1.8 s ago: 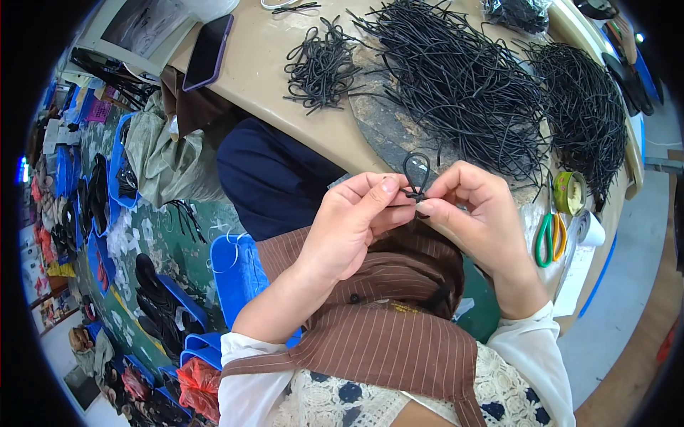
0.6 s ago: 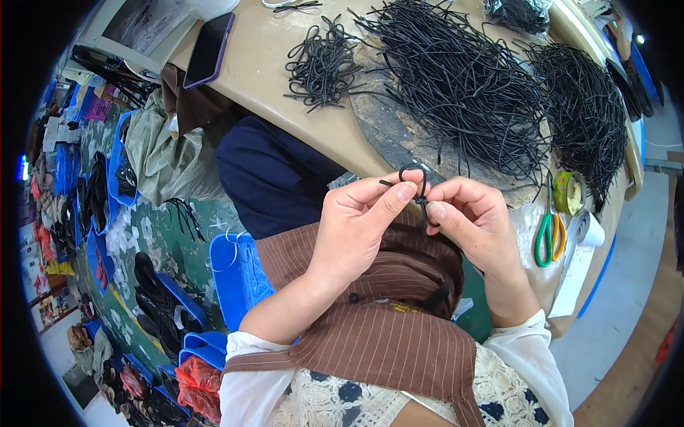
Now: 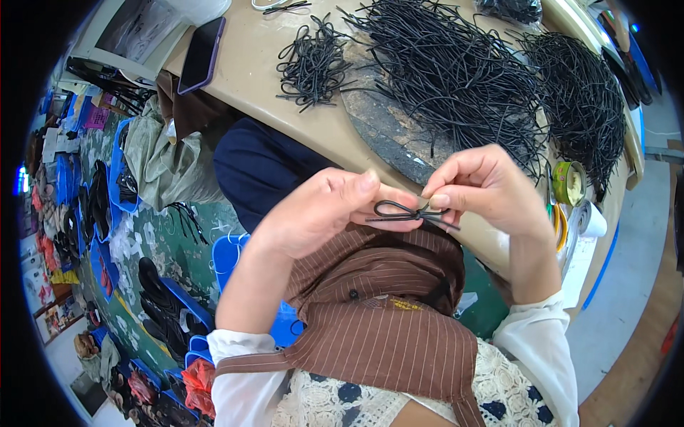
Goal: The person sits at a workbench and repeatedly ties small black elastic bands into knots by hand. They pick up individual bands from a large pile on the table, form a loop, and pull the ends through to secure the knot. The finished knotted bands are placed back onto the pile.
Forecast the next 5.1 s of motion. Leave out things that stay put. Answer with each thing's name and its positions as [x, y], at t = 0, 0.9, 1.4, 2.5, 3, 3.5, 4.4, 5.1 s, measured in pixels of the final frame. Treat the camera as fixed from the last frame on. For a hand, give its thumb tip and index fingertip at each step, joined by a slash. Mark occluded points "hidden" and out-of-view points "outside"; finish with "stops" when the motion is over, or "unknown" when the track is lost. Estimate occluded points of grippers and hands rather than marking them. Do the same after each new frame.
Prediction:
black elastic band: [420, 213] [428, 196] [422, 196] hidden hidden hidden hidden hidden
black elastic band: hidden hidden hidden [503, 195] [406, 160] [408, 159] [417, 194] [415, 199]
left hand: [390, 196]/[411, 197] [414, 189]/[423, 195] [417, 201]/[422, 195] [457, 172]/[483, 144] [402, 161]/[417, 161] [412, 168]/[422, 166] [409, 208]/[415, 181] [408, 214]/[411, 168]
right hand: [434, 197]/[429, 197] [453, 179]/[441, 180] [448, 177]/[435, 171] [512, 168]/[505, 159] [430, 150]/[420, 144] [414, 154]/[408, 133] [450, 187]/[446, 175] [442, 253]/[428, 226]

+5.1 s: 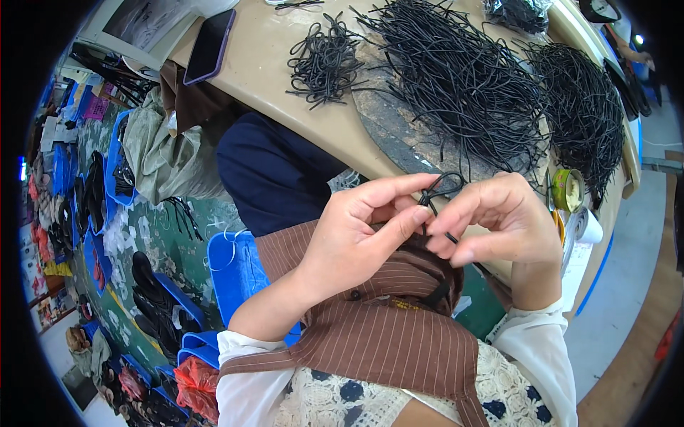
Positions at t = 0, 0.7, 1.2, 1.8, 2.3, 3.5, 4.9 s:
black elastic band: [427, 199] [410, 199] [419, 195] [415, 189] [423, 211] [437, 193] [423, 181]
left hand: [419, 213]/[422, 169] [393, 190]/[406, 190] [400, 183]/[423, 190] [388, 167]/[400, 174] [376, 173]/[406, 196] [431, 191]/[437, 196] [397, 190]/[396, 173]
right hand: [453, 252]/[441, 225] [416, 212]/[429, 211] [417, 204]/[435, 191] [429, 201]/[426, 197] [446, 200]/[435, 193] [467, 175]/[451, 168] [448, 187]/[454, 162]

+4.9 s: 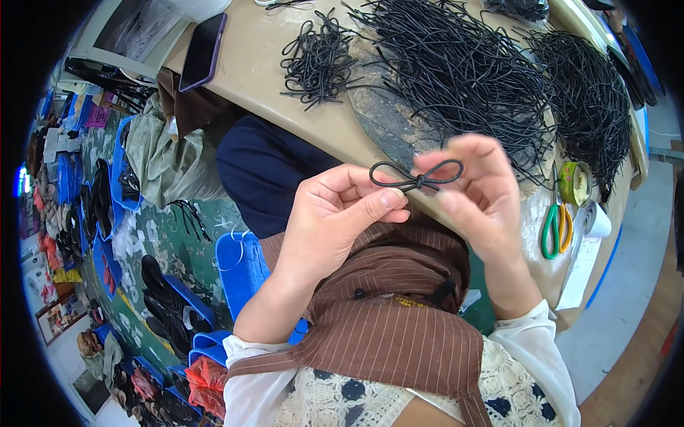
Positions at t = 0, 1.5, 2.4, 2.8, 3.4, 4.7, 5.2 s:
black elastic band: hidden [482, 174] [404, 177] [393, 162] [424, 198] [404, 204] [409, 195]
left hand: [391, 193]/[391, 174] [439, 180]/[466, 151] [403, 183]/[414, 174] [398, 172]/[409, 171] [418, 203]/[430, 201] [402, 206]/[406, 200] [390, 188]/[404, 189]
right hand: [444, 187]/[450, 160] [497, 183]/[501, 171] [427, 165]/[424, 157] [399, 194]/[395, 152] [439, 199]/[440, 188] [416, 233]/[419, 223] [414, 208]/[429, 200]

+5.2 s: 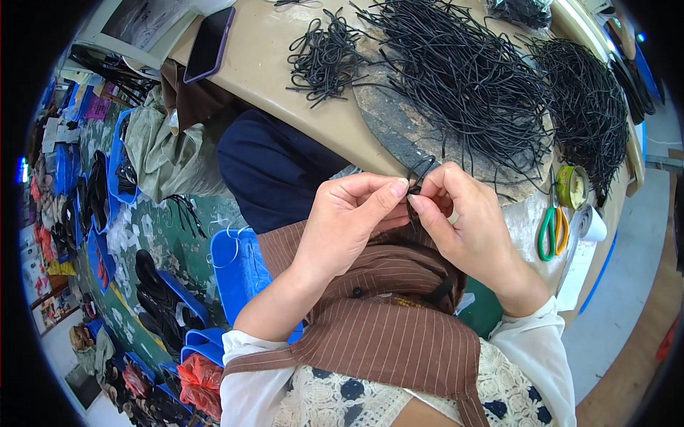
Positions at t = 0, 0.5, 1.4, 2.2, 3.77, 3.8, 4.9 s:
black elastic band: [413, 191] [418, 191] [420, 181] [431, 225] [433, 197] [432, 195] hidden
left hand: [395, 183]/[408, 185] [397, 184]/[420, 184] [388, 156]/[397, 157] [429, 225]/[433, 221] [419, 190]/[426, 195] [419, 187]/[426, 191] [312, 64]/[290, 44]
right hand: [418, 204]/[433, 196] [422, 207]/[446, 192] [432, 196]/[432, 193] [451, 199]/[443, 193] [459, 187]/[445, 180] [460, 185]/[446, 178] [494, 145]/[495, 128]

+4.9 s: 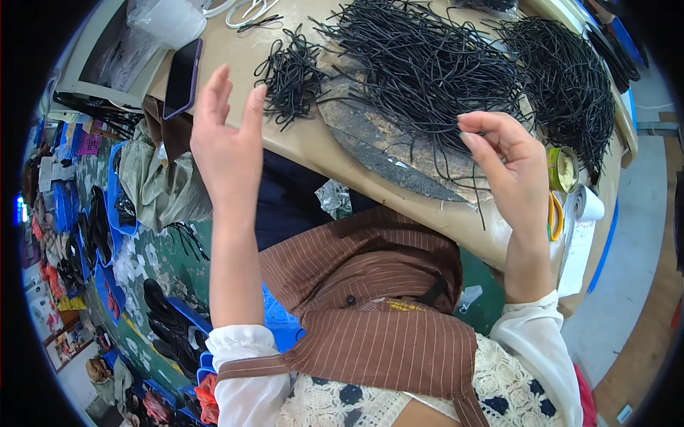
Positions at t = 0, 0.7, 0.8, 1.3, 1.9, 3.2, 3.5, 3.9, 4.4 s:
black elastic band: [460, 130] [421, 215] [401, 185] [393, 192] [363, 166] [427, 259] [395, 223] [387, 206] [393, 203]
left hand: [270, 90]/[248, 74] [388, 213]/[397, 201] [384, 199]/[389, 192] [393, 199]/[407, 198] [368, 177]/[380, 171] [417, 274]/[392, 169] [391, 236]/[377, 165] [383, 215]/[388, 197] [372, 197]/[388, 199]
right hand: [464, 140]/[464, 123] [447, 230]/[429, 240] [415, 196]/[395, 203] [399, 175]/[396, 162] [378, 198]/[387, 145] [414, 214]/[412, 203] [426, 246]/[414, 234] [396, 234]/[402, 224] [397, 217]/[413, 211]

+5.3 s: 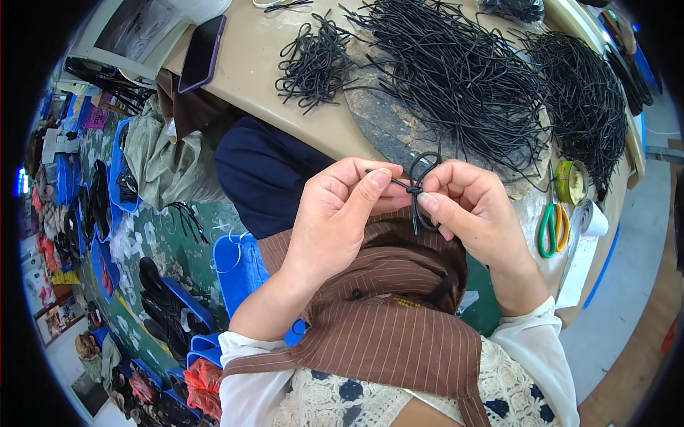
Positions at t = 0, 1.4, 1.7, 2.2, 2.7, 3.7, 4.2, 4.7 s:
black elastic band: [415, 190] [416, 212] [417, 185] [432, 189] [431, 190] [418, 194] [428, 186] [406, 174]
left hand: [381, 172]/[395, 172] [406, 214]/[413, 215] [412, 181]/[422, 184] [417, 182]/[426, 185] [415, 183]/[423, 188] [405, 190]/[406, 189] [392, 183]/[396, 172] [371, 169]/[370, 161]
right hand: [424, 202]/[429, 200] [433, 181]/[425, 174] [447, 165]/[433, 146] [464, 170]/[445, 167] [458, 177]/[441, 171] [426, 196]/[436, 148] [433, 189]/[439, 150] [438, 186]/[430, 165]

